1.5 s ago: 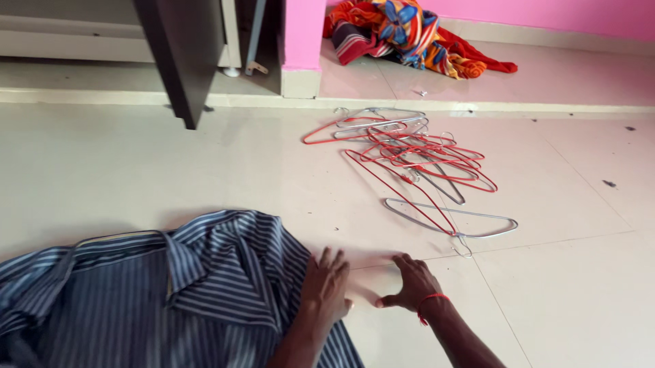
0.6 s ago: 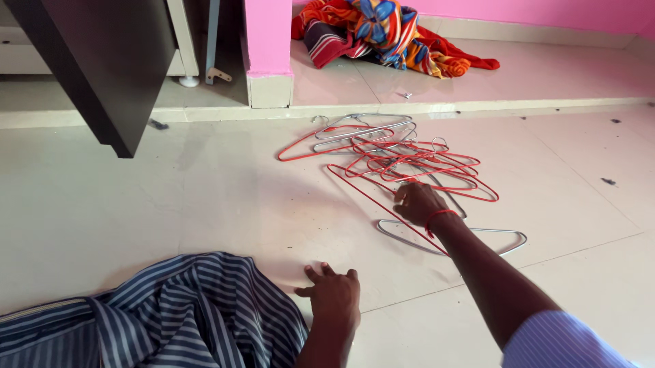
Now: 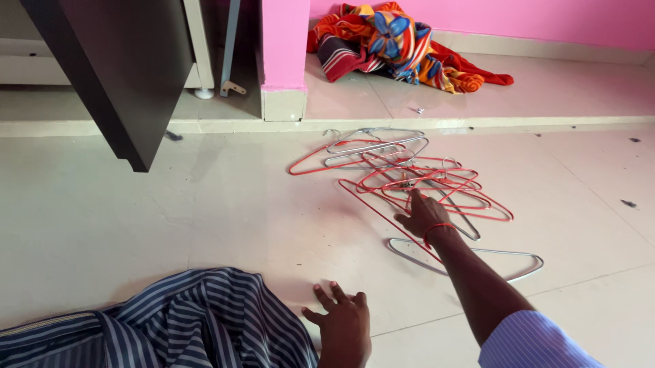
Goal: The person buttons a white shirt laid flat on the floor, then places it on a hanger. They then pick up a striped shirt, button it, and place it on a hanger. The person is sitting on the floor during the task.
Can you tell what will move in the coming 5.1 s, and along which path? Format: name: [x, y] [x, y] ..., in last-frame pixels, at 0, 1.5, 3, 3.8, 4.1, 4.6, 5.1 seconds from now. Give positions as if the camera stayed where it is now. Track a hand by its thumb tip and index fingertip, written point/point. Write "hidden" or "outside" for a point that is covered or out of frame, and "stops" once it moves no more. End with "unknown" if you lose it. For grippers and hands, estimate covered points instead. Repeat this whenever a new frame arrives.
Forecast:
red hanger with metal hook: [440, 192] outside hidden hidden hidden hidden hidden
red hanger with metal hook: [390, 216] [637, 317] [430, 289] stops
left hand: [355, 322]/[349, 299] [545, 273]/[514, 222] [581, 261]/[586, 152] unknown
right hand: [398, 219]/[413, 195] outside unknown

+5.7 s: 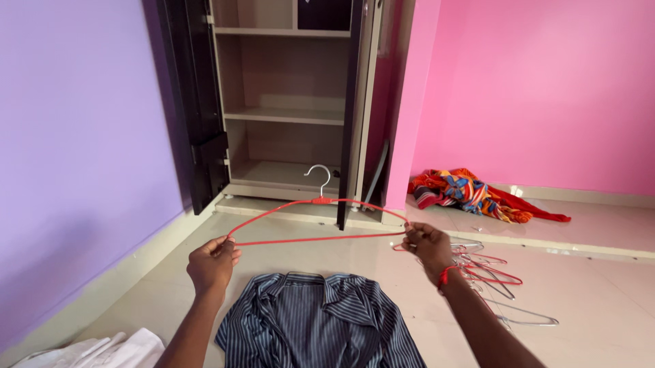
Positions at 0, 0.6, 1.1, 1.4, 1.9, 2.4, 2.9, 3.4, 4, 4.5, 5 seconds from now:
red hanger with metal hook: [321, 220] [325, 287] [328, 290] [329, 287] [330, 289] [329, 306] [321, 312] [321, 308] [327, 316] [333, 318] [334, 321]
left hand: [231, 240]/[230, 238] [248, 304]/[245, 303] [248, 306]/[246, 302] [250, 305]/[249, 300] [251, 305]/[252, 302] [253, 329]/[254, 334] [243, 331]/[246, 331] [248, 311]/[250, 307] [249, 329]/[253, 329] [260, 329]/[265, 333] [263, 332]/[267, 334]
right hand: [409, 227]/[405, 229] [405, 293]/[401, 293] [403, 297]/[403, 292] [406, 295]/[405, 294] [406, 296]/[403, 295] [406, 311]/[402, 306] [388, 313]/[392, 318] [388, 315]/[389, 318] [395, 318]/[391, 319] [394, 314]/[395, 322] [402, 319]/[396, 320]

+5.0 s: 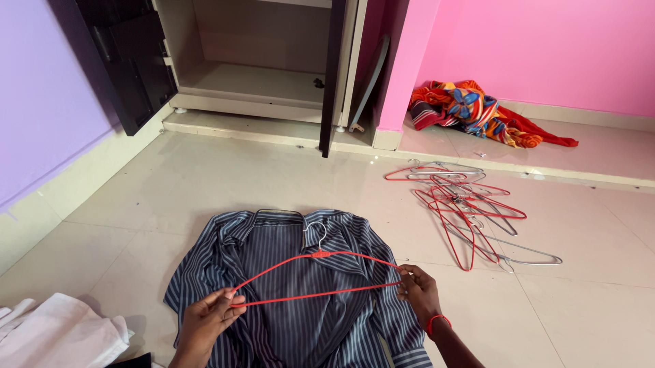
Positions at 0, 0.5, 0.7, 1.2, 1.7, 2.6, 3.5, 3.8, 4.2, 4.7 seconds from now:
red hanger with metal hook: [319, 275] [319, 277] [319, 272] [319, 275] [328, 270] [325, 278] [324, 279] [321, 281] [317, 279] [293, 280]
left hand: [227, 293]/[234, 291] [227, 299]/[233, 291] [226, 296]/[230, 292] [227, 295]/[227, 288] [230, 286]/[247, 278] [234, 289]/[240, 288] [232, 297]/[231, 291] [234, 295]/[230, 291] [224, 296]/[228, 289] [198, 286]/[198, 277]
right hand: [403, 271]/[395, 271] [401, 276]/[396, 273] [400, 276]/[396, 272] [397, 280]/[395, 276] [402, 281]/[399, 280] [398, 286]/[397, 287] [398, 281]/[398, 277] [396, 283]/[395, 280] [395, 282]/[393, 278] [382, 278]/[383, 271]

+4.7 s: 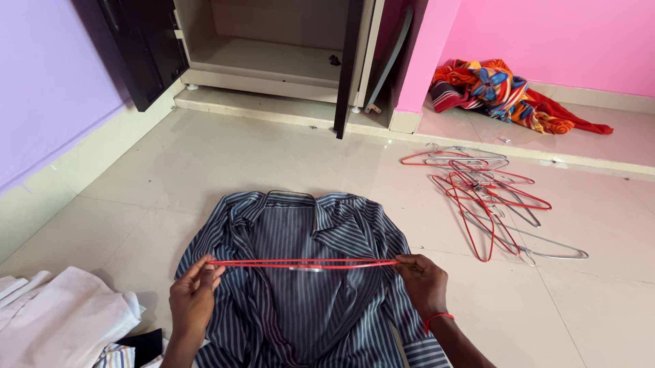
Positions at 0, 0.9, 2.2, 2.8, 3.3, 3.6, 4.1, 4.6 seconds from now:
red hanger with metal hook: [305, 264] [308, 260] [304, 276] [330, 271] [324, 280] [313, 296] [313, 286] [278, 250]
left hand: [210, 266]/[209, 257] [214, 259]/[225, 265] [207, 274]/[217, 276] [249, 274]/[240, 304] [244, 276]/[241, 300] [265, 295]/[238, 259] [266, 326]/[258, 294] [248, 299]/[229, 261]
right hand: [397, 265]/[399, 258] [395, 258]/[395, 253] [387, 261]/[380, 277] [413, 254]/[408, 289] [370, 307]/[392, 289] [373, 308]/[385, 295] [362, 300]/[377, 278] [365, 288]/[369, 272]

